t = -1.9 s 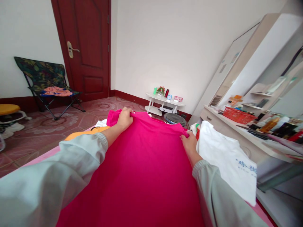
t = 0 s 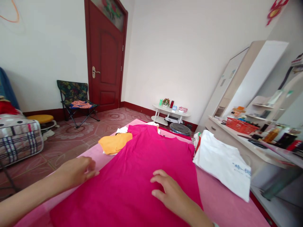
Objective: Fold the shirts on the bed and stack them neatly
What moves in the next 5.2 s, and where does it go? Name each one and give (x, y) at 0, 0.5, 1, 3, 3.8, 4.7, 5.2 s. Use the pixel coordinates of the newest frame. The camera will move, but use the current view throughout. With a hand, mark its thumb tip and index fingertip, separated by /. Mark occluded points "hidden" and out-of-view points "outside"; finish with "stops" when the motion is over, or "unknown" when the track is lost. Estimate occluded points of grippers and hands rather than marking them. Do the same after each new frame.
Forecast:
magenta buttoned T-shirt: (144, 170) (149, 166) (153, 165) (163, 168) (160, 167) (160, 174) (157, 185)
left hand: (97, 171)/(91, 174) (135, 132)/(128, 136) (137, 128)/(136, 128) (155, 173)/(161, 176) (152, 159)/(153, 152) (153, 159)/(154, 153) (150, 164)/(153, 158)
right hand: (155, 193)/(149, 184) (155, 174)/(151, 176) (154, 175)/(151, 175) (167, 150)/(167, 147) unknown

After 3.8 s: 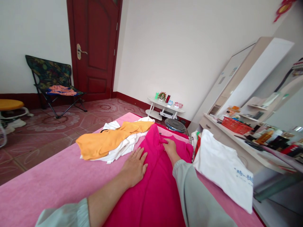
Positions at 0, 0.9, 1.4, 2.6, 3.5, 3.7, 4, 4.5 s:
magenta buttoned T-shirt: (156, 173) (154, 180) (151, 198) (151, 204) (155, 200) (154, 195) (159, 184) (160, 183)
left hand: (147, 164)/(148, 154) (148, 164)/(149, 155) (144, 171)/(148, 163) outside outside (155, 178)/(159, 171) (156, 172)/(156, 160) (156, 172)/(158, 161)

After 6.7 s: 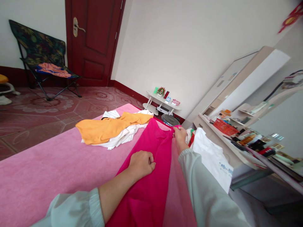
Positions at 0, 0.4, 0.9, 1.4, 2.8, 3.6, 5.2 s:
magenta buttoned T-shirt: (152, 165) (151, 167) (146, 179) (147, 193) (152, 163) (153, 161) (150, 186)
left hand: (154, 163)/(152, 164) (152, 162)/(151, 163) (154, 162)/(151, 162) (148, 207)/(154, 192) (150, 165)/(146, 166) (150, 167)/(148, 169) outside
right hand: (173, 128)/(173, 128) (160, 136)/(163, 131) (152, 220)/(152, 200) outside (155, 132)/(157, 130) (160, 134)/(163, 133) outside

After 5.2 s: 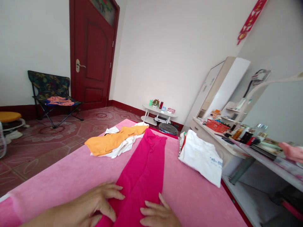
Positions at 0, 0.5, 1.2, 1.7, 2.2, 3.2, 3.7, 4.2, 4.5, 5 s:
magenta buttoned T-shirt: (144, 177) (147, 188) (148, 171) (152, 171) (151, 168) (149, 178) (146, 177) (149, 179) (150, 148) (157, 173)
right hand: outside/(139, 223) outside/(165, 226) (161, 157)/(160, 150) (159, 152)/(158, 145) (157, 164)/(159, 156) (161, 186)/(163, 194) (131, 154)/(138, 155) (149, 147)/(147, 148) (159, 136)/(156, 136) (174, 168)/(175, 159)

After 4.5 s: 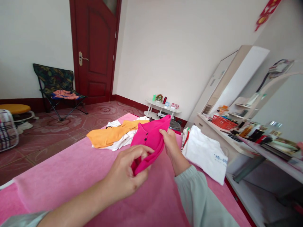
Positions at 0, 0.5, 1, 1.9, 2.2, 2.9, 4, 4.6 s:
magenta buttoned T-shirt: (151, 142) (158, 167) (159, 164) (169, 162) (171, 168) (167, 162) (204, 145) (203, 146)
left hand: (147, 167)/(146, 166) (175, 214)/(172, 208) (145, 151)/(141, 150) (176, 204)/(176, 207) (158, 160)/(161, 160) (140, 143)/(141, 139) (144, 147)/(142, 143) (144, 150)/(144, 145)
right hand: (161, 130)/(158, 131) (175, 163)/(177, 154) (172, 167)/(173, 159) (166, 169)/(167, 156) (169, 170)/(162, 159) (169, 169)/(161, 161) (220, 139)/(221, 136) (193, 146)/(196, 141)

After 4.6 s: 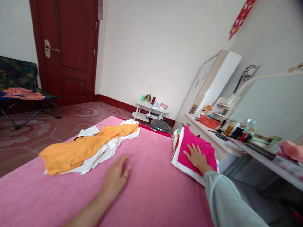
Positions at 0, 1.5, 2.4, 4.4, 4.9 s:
magenta buttoned T-shirt: (196, 151) (205, 162) stops
orange shirt with black trim: (88, 148) (94, 141) (116, 181) (140, 168) hidden
left hand: (129, 166)/(129, 158) (89, 146)/(88, 146) outside (123, 160)/(126, 161) unknown
right hand: (186, 152)/(188, 145) (137, 180)/(135, 170) (138, 177)/(141, 166) (158, 173)/(157, 163) unknown

